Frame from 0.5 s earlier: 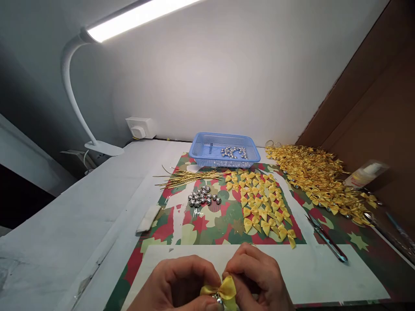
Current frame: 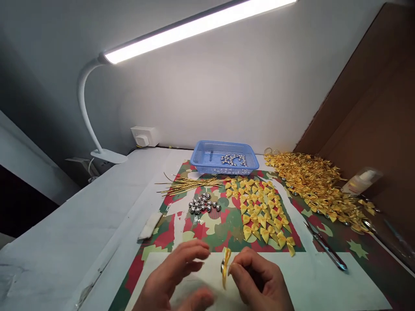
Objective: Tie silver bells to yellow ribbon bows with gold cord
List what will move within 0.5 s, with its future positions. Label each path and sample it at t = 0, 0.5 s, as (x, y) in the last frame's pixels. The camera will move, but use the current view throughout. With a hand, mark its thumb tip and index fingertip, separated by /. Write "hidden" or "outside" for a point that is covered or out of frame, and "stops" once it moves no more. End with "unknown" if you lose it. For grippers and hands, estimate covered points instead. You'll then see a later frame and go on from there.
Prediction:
right hand: (231, 263)/(229, 285) (236, 264)/(225, 265)

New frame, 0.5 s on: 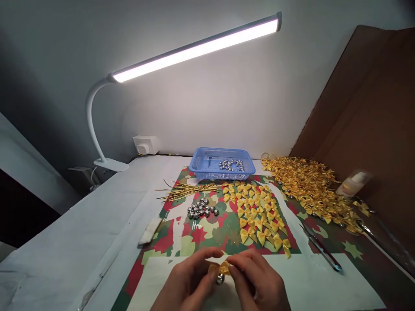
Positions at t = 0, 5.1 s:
yellow ribbon bow with silver bell: (222, 270) (217, 261)

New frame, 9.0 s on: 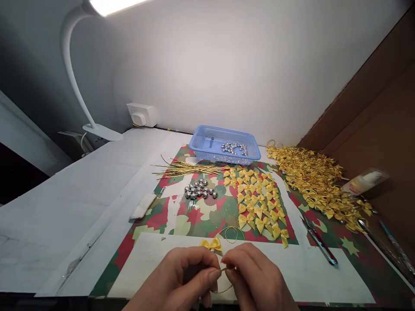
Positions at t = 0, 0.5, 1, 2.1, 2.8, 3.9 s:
yellow ribbon bow with silver bell: (211, 246) (211, 246) (211, 246) (218, 262) (224, 261) (229, 252)
gold cord: (223, 270) (222, 271) (220, 271) (223, 280) (225, 292) hidden
right hand: (231, 267)/(223, 273) (229, 267)/(221, 278) (233, 263)/(229, 281) (232, 255)/(226, 268) (233, 261)/(224, 272) (233, 256)/(226, 272)

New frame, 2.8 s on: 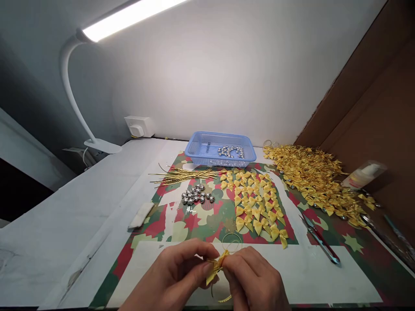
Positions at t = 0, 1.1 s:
yellow ribbon bow with silver bell: (217, 266) (221, 257)
left hand: (217, 261)/(221, 261) (220, 262)/(221, 273)

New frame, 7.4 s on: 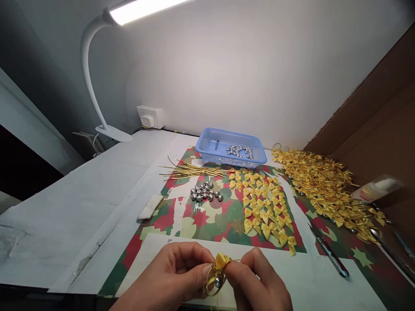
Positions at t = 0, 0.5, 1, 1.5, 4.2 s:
yellow ribbon bow with silver bell: (220, 267) (223, 262) (222, 258) (218, 243) (214, 260)
gold cord: (213, 288) (213, 284) (220, 285) (215, 264) (217, 286)
left hand: (226, 265)/(216, 270) (227, 263)/(217, 264) (224, 259)/(216, 261) (209, 249)/(213, 257) (203, 273)/(214, 262)

